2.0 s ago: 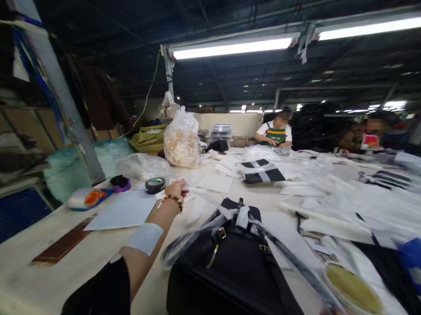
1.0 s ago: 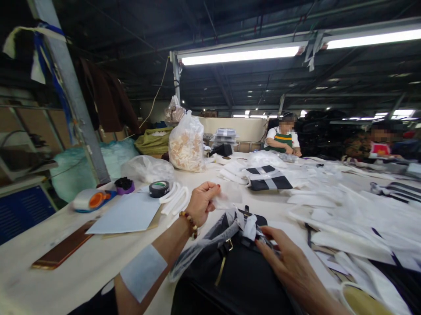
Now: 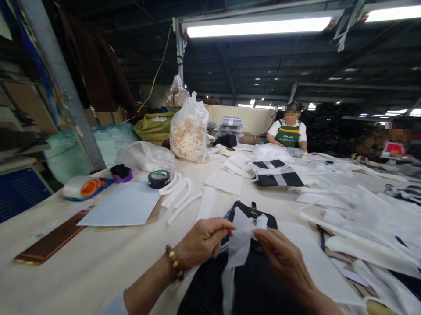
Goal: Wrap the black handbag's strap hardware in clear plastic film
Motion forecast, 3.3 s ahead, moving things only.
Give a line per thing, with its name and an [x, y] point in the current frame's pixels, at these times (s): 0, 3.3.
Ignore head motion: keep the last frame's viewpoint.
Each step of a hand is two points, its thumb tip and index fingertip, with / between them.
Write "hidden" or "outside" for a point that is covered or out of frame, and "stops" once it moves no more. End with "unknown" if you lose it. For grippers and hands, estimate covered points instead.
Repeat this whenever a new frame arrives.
clear plastic film sleeve: [238, 249] outside
long black handbag strap: [258, 234] outside
left hand: [227, 230]/[235, 233] [329, 284]/[321, 255]

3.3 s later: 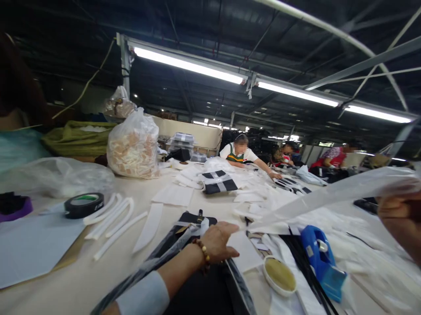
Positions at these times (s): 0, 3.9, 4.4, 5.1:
black handbag: [194, 276] [196, 290] [190, 283] [197, 297]
clear plastic film sleeve: [316, 201] [235, 278] [232, 270] [249, 261]
long black handbag strap: [240, 284] [235, 281] [232, 273] [249, 264]
left hand: [236, 253]/[234, 235] [210, 239]/[213, 242] [204, 207]/[201, 204] [218, 253]/[226, 241]

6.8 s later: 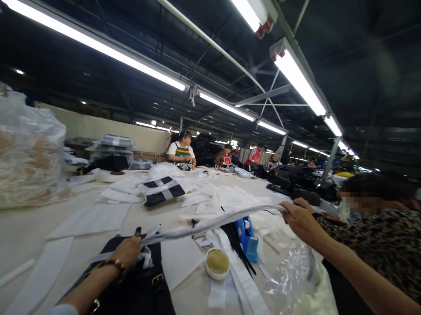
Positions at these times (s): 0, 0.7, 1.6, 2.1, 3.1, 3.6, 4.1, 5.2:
black handbag: outside [123, 298] [123, 298] [123, 298] [123, 298] [123, 298] [115, 311] [115, 259]
clear plastic film sleeve: [253, 210] [241, 223] [234, 250] [235, 252] [253, 226] [241, 213] [225, 197] [180, 248]
long black handbag strap: [247, 212] [241, 223] [234, 250] [235, 252] [249, 225] [236, 213] [225, 197] [185, 249]
right hand: [284, 208]/[279, 212] [249, 226]/[245, 229] [243, 257]/[236, 260] unknown

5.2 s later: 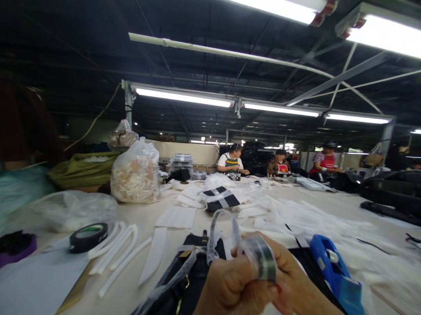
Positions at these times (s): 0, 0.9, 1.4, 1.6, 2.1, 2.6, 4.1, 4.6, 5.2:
clear plastic film sleeve: [257, 255] [232, 256] [233, 272] [239, 260] [266, 232] [274, 216] outside outside outside
long black handbag strap: [262, 258] [232, 256] [233, 272] [239, 260] [266, 232] [274, 216] outside outside outside
right hand: [249, 261]/[240, 255] [236, 282]/[233, 292] [240, 294]/[232, 297] [245, 273]/[234, 238] [278, 235]/[266, 217] [278, 226]/[270, 219] outside unknown

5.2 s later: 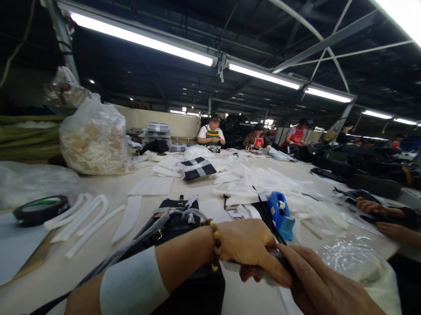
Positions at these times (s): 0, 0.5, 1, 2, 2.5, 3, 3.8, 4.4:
clear plastic film sleeve: [276, 267] [285, 222] [284, 218] [280, 221] [267, 224] [242, 206] [228, 205] [223, 213]
long black handbag strap: [276, 267] [285, 222] [284, 218] [280, 221] [267, 224] [242, 206] [228, 205] [223, 213]
left hand: [297, 287]/[270, 277] [294, 244]/[278, 216] [285, 224]/[273, 218] [270, 225]/[269, 219] [260, 222]/[257, 218] [238, 209]/[232, 205] [223, 204]/[221, 207] [219, 212]/[221, 209]
right hand: [296, 278]/[271, 244] [294, 231]/[293, 221] [280, 224]/[272, 223] unknown

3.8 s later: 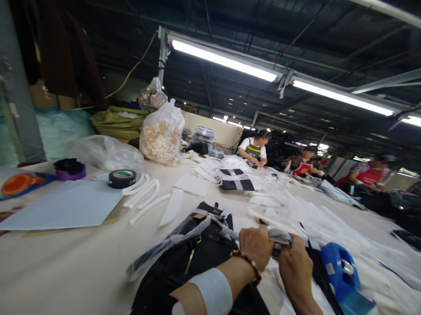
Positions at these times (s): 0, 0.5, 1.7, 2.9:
black handbag: [187, 262] [187, 262] [200, 259] [205, 267]
clear plastic film sleeve: [279, 238] [270, 245] [255, 251] [246, 248]
long black handbag strap: [279, 238] [270, 245] [255, 251] [246, 248]
left hand: [274, 235]/[267, 236] [265, 241]/[266, 238] [251, 249]/[247, 241] [242, 245]/[245, 240]
right hand: [288, 241]/[282, 237] [271, 246]/[268, 242] [255, 249]/[253, 253] unknown

